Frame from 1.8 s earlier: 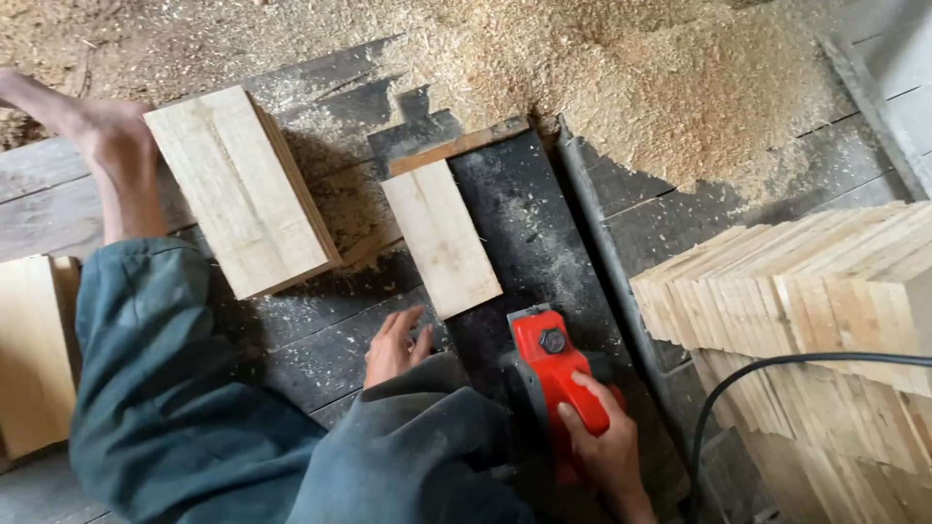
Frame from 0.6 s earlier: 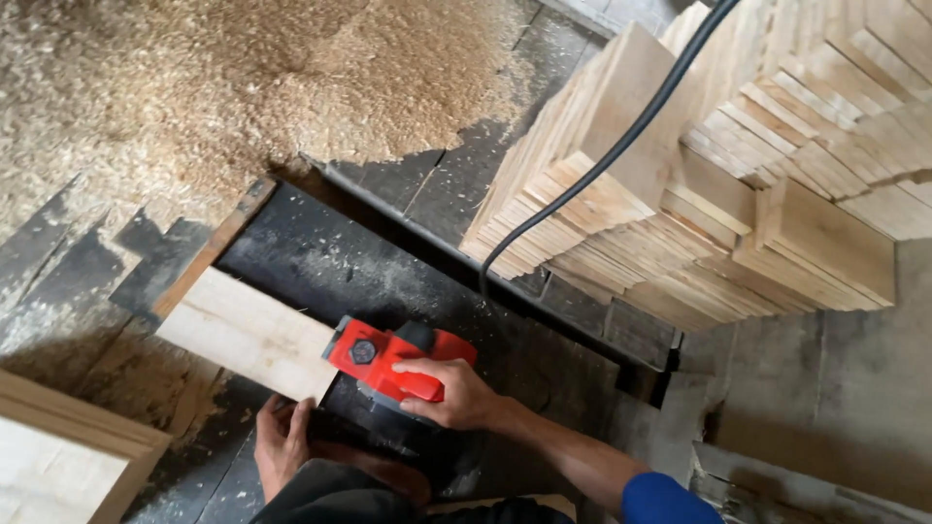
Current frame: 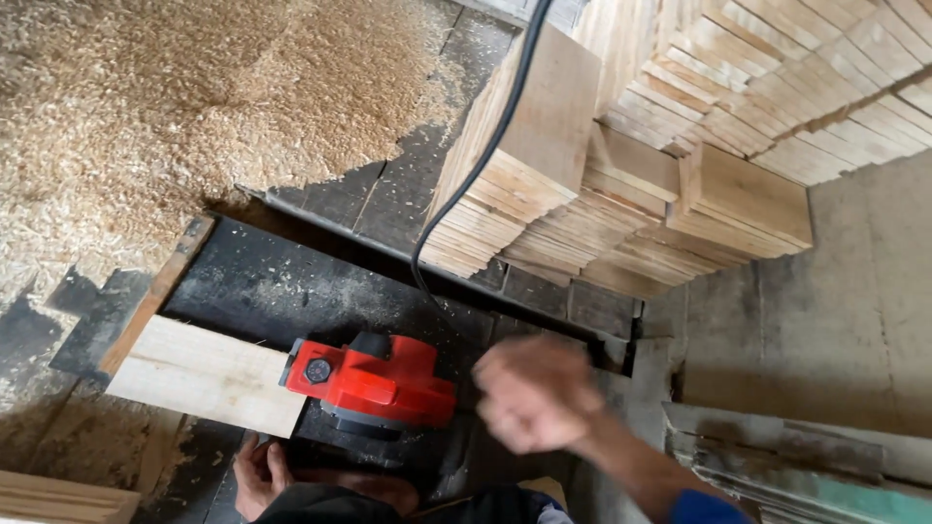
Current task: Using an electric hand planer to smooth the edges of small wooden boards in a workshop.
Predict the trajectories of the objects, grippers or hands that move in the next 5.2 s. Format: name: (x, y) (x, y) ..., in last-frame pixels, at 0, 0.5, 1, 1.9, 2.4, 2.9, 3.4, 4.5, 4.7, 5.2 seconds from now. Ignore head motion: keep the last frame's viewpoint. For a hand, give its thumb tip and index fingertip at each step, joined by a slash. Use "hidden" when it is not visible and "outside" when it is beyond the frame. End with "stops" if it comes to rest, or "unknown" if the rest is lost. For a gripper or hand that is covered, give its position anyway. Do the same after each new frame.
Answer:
right hand: (496, 382)/(495, 360) (623, 189)/(635, 142) (621, 195)/(636, 139) (621, 192)/(634, 146) (624, 200)/(630, 148) (633, 195)/(635, 147) (636, 212)/(635, 176) (603, 209)/(605, 193) (573, 199)/(584, 177) (581, 191)/(580, 193)

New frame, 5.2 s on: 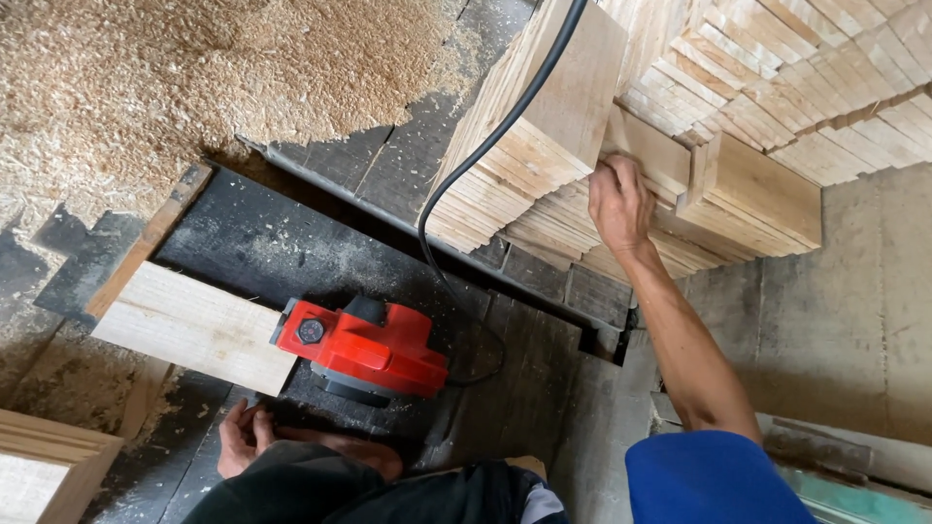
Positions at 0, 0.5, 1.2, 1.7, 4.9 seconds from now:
left hand: (261, 414)/(245, 402) (262, 413)/(247, 402) (262, 414)/(246, 402) (261, 415)/(245, 402) outside
right hand: (599, 170)/(598, 172) (637, 176)/(633, 170) (611, 172)/(607, 173) (645, 202)/(636, 225) unknown

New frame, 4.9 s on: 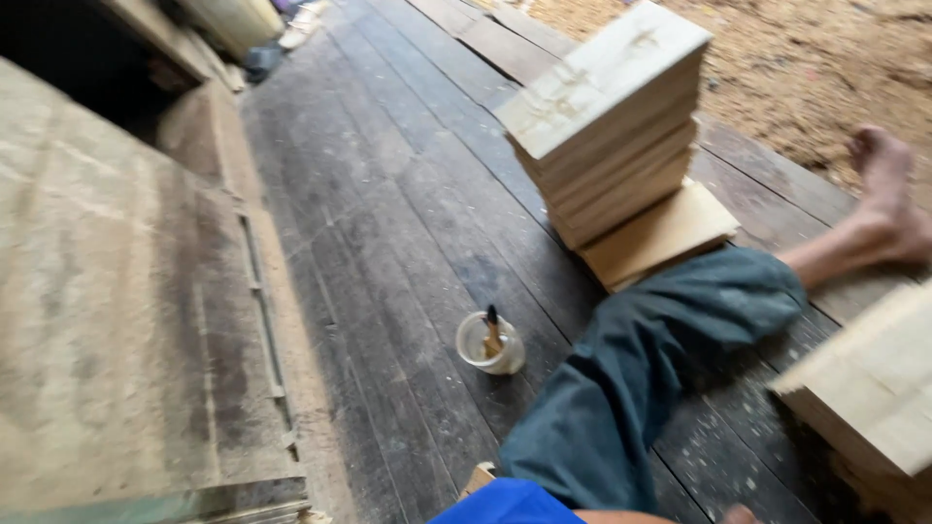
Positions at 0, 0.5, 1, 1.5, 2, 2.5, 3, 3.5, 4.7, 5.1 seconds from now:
thin light wooden board: (663, 237) (663, 237) (663, 237) (670, 239) (667, 235) (656, 232) (672, 242) (677, 248) (687, 247) (849, 336)
left hand: (902, 145)/(887, 152) outside/(863, 142) (923, 157)/(892, 138) (659, 263)/(640, 237) (645, 288)/(628, 238) (599, 272)/(606, 254) (700, 266)/(684, 269) (730, 280)/(722, 276) (643, 232)/(639, 248) (695, 269)/(700, 281)

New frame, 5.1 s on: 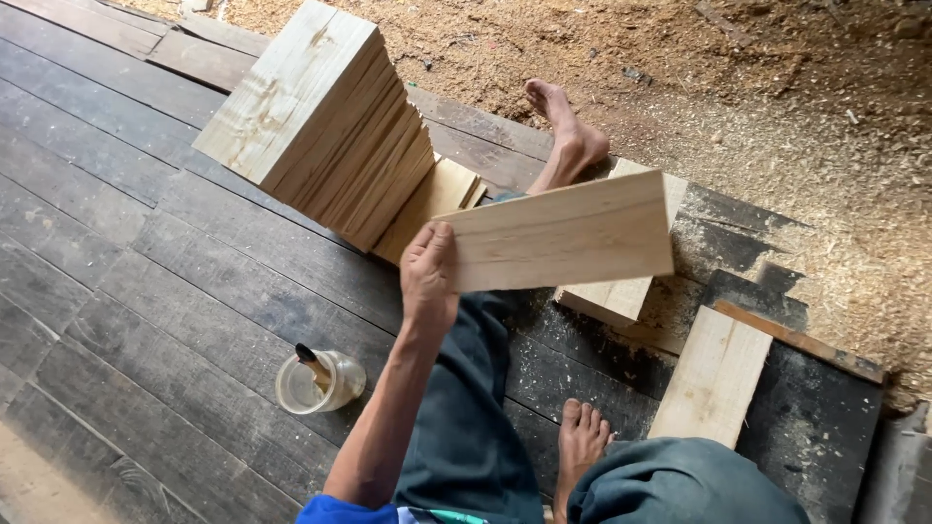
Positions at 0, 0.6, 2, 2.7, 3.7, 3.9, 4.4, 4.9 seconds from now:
thin light wooden board: (553, 234) (776, 349) outside outside (913, 440) (925, 479) outside outside
left hand: (444, 225)/(452, 233) (621, 316)/(634, 304) (733, 422)/(750, 422) (848, 451)/(836, 450) (909, 441)/(911, 423) (889, 477)/(866, 454) (907, 514)/outside (913, 522)/outside
right hand: (581, 414)/(576, 403) outside outside outside outside/(897, 478) outside/(928, 505) outside outside/(925, 508)

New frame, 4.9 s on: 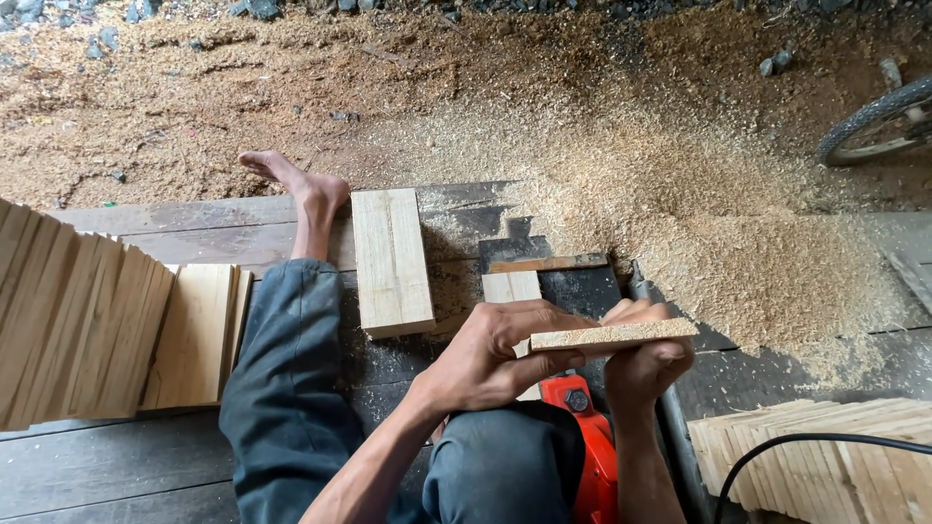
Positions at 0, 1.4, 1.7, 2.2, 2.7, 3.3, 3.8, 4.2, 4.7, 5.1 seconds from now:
red electric hand planer: (590, 448) (590, 448) (590, 448) (590, 448) (590, 448) (590, 448) (590, 448) (590, 448) (590, 448) (555, 391)
thin light wooden board: (609, 341) (568, 271) (563, 275) (549, 267) (532, 259) (404, 216) (196, 319) (198, 320) (208, 323) (202, 326)
left hand: (581, 358)/(599, 331) (548, 280)/(550, 310) (550, 280)/(555, 297) (526, 281)/(536, 296) (521, 267)/(538, 297) (409, 289)/(405, 265) (207, 340)/(206, 306) (239, 341)/(208, 311) (227, 339)/(191, 331) (354, 353)/(358, 345)
right hand: (681, 354)/(617, 336) (611, 269)/(591, 294) (597, 271)/(583, 277) (588, 288)/(573, 279) (554, 292)/(559, 263) (563, 330)/(556, 312) (600, 371)/(593, 360) (575, 370)/(569, 364) (615, 416)/(608, 377) (607, 488)/(628, 445)

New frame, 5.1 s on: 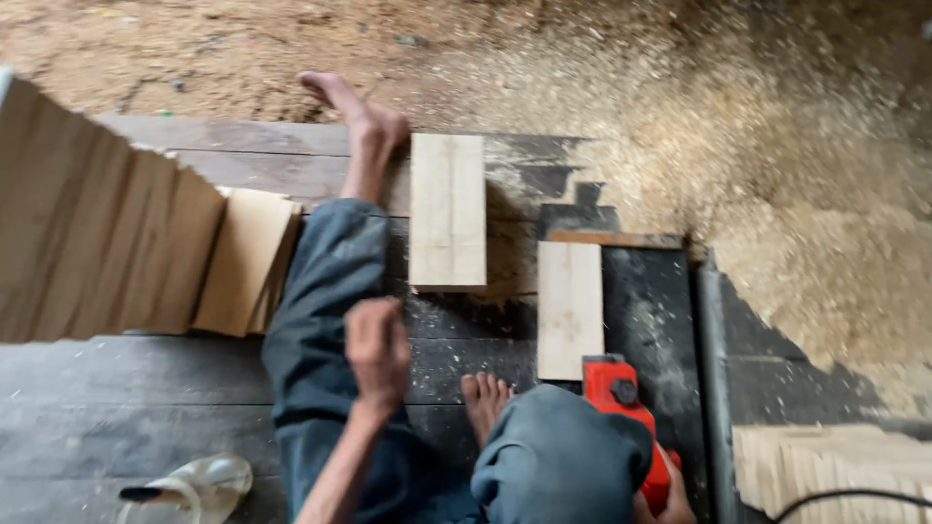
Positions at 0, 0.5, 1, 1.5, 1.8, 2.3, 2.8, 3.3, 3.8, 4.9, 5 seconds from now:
red electric hand planer: (632, 434) (712, 431) (720, 433) (716, 415) (708, 422) (715, 407) (698, 354) (670, 207) (701, 318) (631, 210) (631, 234)
left hand: (391, 315)/(396, 307) (549, 308)/(511, 297) (425, 66)/(336, 77) (410, 61)/(333, 84) (437, 71)/(342, 74) (354, 70)/(319, 88) (540, 339)/(533, 300) (546, 341)/(538, 305) (544, 335)/(538, 299) stops
right hand: (632, 487)/(660, 447) (625, 469)/(644, 437) (617, 498)/(640, 468) (616, 485)/(636, 458) (612, 489)/(630, 464) (613, 475)/(632, 451) (601, 440)/(618, 415) (603, 261)/(617, 247) (602, 403)/(621, 385) (603, 231)/(618, 215) (599, 295)/(616, 278)

